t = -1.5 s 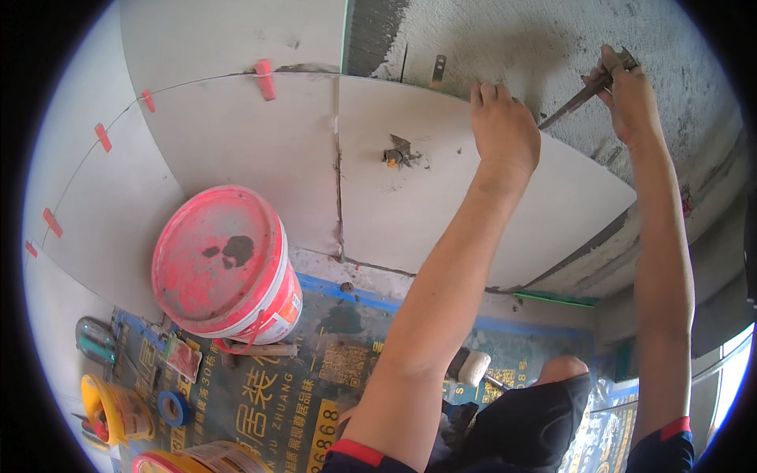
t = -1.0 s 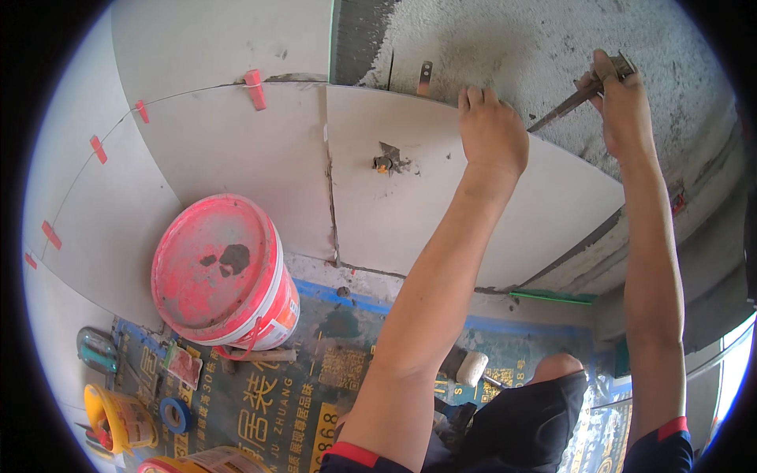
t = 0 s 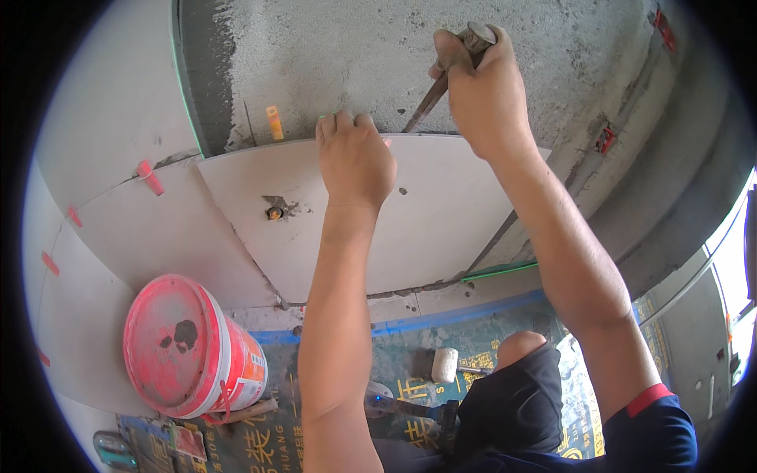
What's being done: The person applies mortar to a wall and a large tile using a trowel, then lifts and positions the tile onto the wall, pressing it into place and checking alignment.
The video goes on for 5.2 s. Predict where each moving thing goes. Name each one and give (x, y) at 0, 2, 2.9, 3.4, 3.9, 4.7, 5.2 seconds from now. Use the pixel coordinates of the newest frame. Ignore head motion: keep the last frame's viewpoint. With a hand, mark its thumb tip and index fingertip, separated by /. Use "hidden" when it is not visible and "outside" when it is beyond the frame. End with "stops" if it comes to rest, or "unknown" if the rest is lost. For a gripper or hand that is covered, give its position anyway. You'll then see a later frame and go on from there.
large wall tile: (376, 219) (433, 311) (448, 359) (456, 353) (472, 341) (436, 388) (408, 388)
steel chisel bar: (440, 85) (558, 381) hidden hidden hidden hidden (566, 360)
cordless tile vibrator: (408, 408) (408, 408) (408, 408) outside outside stops
left hand: (382, 140)/(366, 135) (327, 336)/(269, 338) (395, 393)/(396, 381) (419, 366)/(405, 359) (418, 363)/(410, 345) (415, 466)/(417, 456) (401, 464)/(403, 455)
right hand: (440, 44)/(463, 44) (552, 374)/(555, 371) (432, 396)/(423, 388) outside (465, 375)/(467, 364) (520, 322)/(505, 340) (494, 365)/(489, 374)

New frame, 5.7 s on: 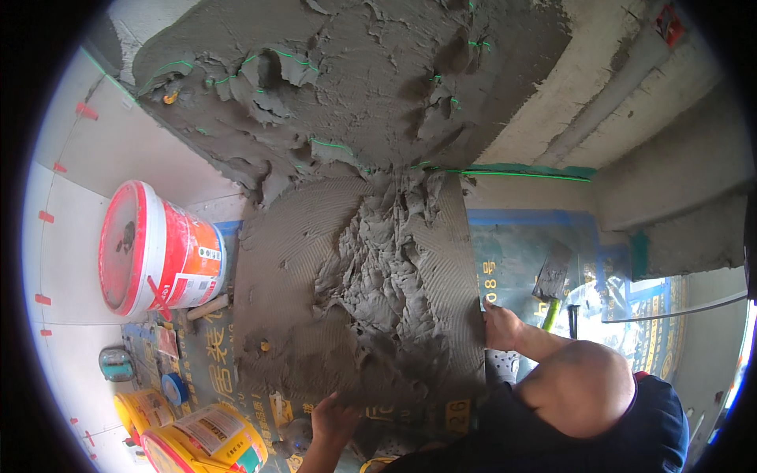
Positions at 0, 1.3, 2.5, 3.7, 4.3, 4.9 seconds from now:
large wall tile: (361, 290) (364, 294) (358, 289) (363, 329) (361, 329) (364, 323)
left hand: (330, 397)/(342, 391) (234, 272)/(238, 284) (227, 285)/(230, 294) (233, 346)/(246, 351) (230, 342)/(231, 348) (236, 340)/(238, 347)
right hand: (484, 298)/(461, 316) (471, 225)/(455, 230) (480, 234)/(461, 244) (473, 280)/(475, 291) (435, 193)/(439, 197) (421, 194)/(413, 187)

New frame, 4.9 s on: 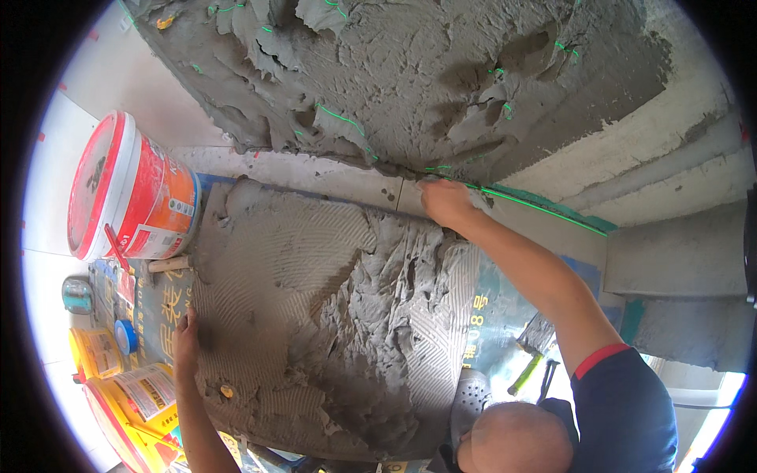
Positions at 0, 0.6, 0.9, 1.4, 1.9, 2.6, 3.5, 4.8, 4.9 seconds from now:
large wall tile: (331, 319) (330, 318) (327, 319) (318, 317) (313, 322) (329, 323) (329, 315) stops
left hand: (189, 309)/(193, 314) (187, 312)/(189, 315) (189, 313)/(191, 313) (181, 311)/(180, 311) (176, 319)/(181, 318) (177, 336)/(174, 326) (253, 166)/(248, 169) (156, 280)/(157, 270) (164, 280)/(167, 278)
right hand: (431, 199)/(424, 189) (456, 205)/(447, 200) (472, 213)/(472, 211) (529, 258)/(524, 260) (527, 277)/(530, 277) (638, 158)/(651, 143) (508, 274)/(517, 248) (558, 353)/(568, 345) (539, 364)/(545, 376)

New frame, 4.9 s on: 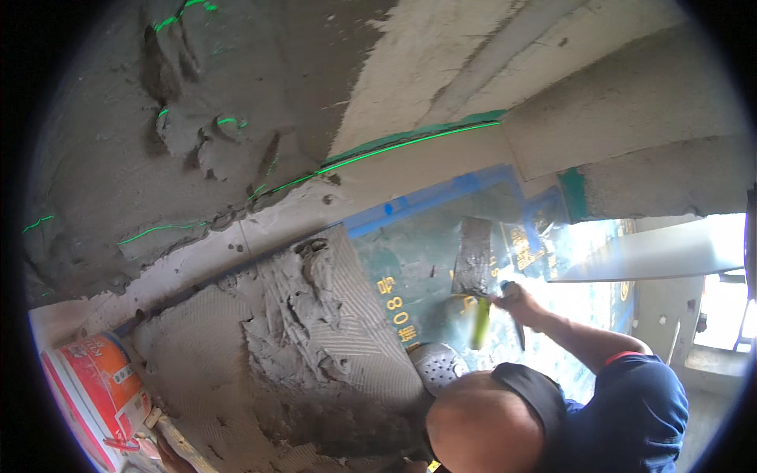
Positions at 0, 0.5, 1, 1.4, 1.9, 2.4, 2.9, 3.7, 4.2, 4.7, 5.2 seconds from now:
green-handled trowel: (477, 270) (453, 220) (320, 195) (301, 184) (272, 134) outside (367, 219) (322, 380) (324, 356) (317, 350) (278, 388)
left hand: (159, 439)/(160, 433) outside outside outside outside outside outside outside outside outside outside
right hand: (491, 298)/(505, 302) (490, 269)/(491, 255) (365, 185)/(375, 174) (342, 178)/(335, 158) (353, 124)/(351, 90) outside (461, 285)/(448, 270) (370, 378)/(363, 371) (377, 357)/(372, 356) (369, 348)/(361, 332) (313, 392)/(303, 369)

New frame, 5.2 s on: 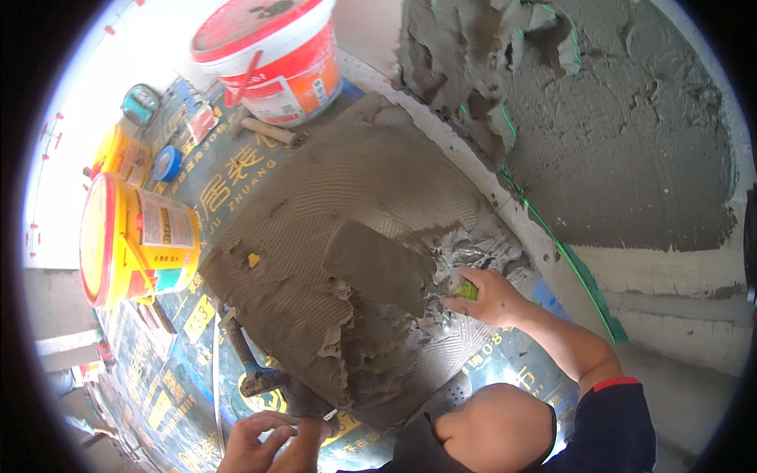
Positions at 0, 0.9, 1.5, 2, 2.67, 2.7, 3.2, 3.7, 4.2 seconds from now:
green-handled trowel: (384, 270) (417, 275) (485, 101) (544, 44) (400, 305) (406, 294) (457, 225) (495, 179) (493, 132)
left hand: (300, 438)/(301, 420) (116, 258)/(114, 251) (118, 229)/(101, 228) (119, 231)/(103, 227) (120, 222)/(101, 218) (120, 223)/(101, 219) (118, 232)/(100, 226) (117, 233)/(100, 226) unknown
right hand: (450, 306)/(462, 291) (460, 325)/(464, 313) (518, 153)/(528, 149) (591, 120)/(601, 130) (470, 342)/(463, 334) (462, 346)/(455, 340) (512, 268)/(515, 249) (534, 206)/(539, 197) (534, 170)/(542, 157)

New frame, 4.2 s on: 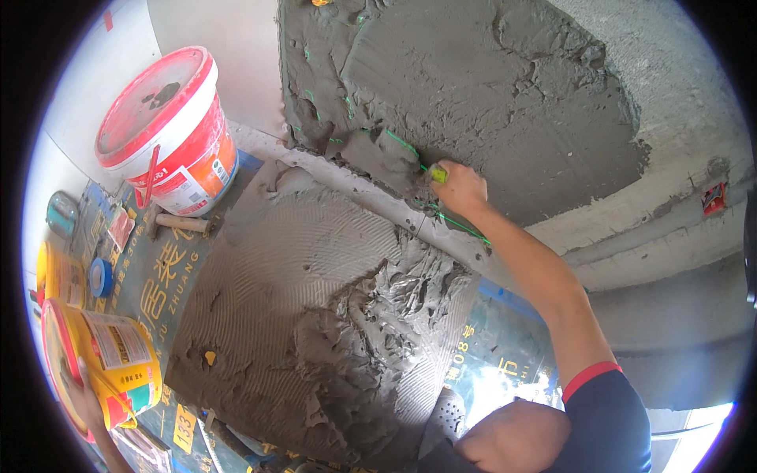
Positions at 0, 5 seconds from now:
green-handled trowel: (388, 163) (374, 194)
right hand: (437, 185)/(441, 170) (413, 198)/(416, 197)

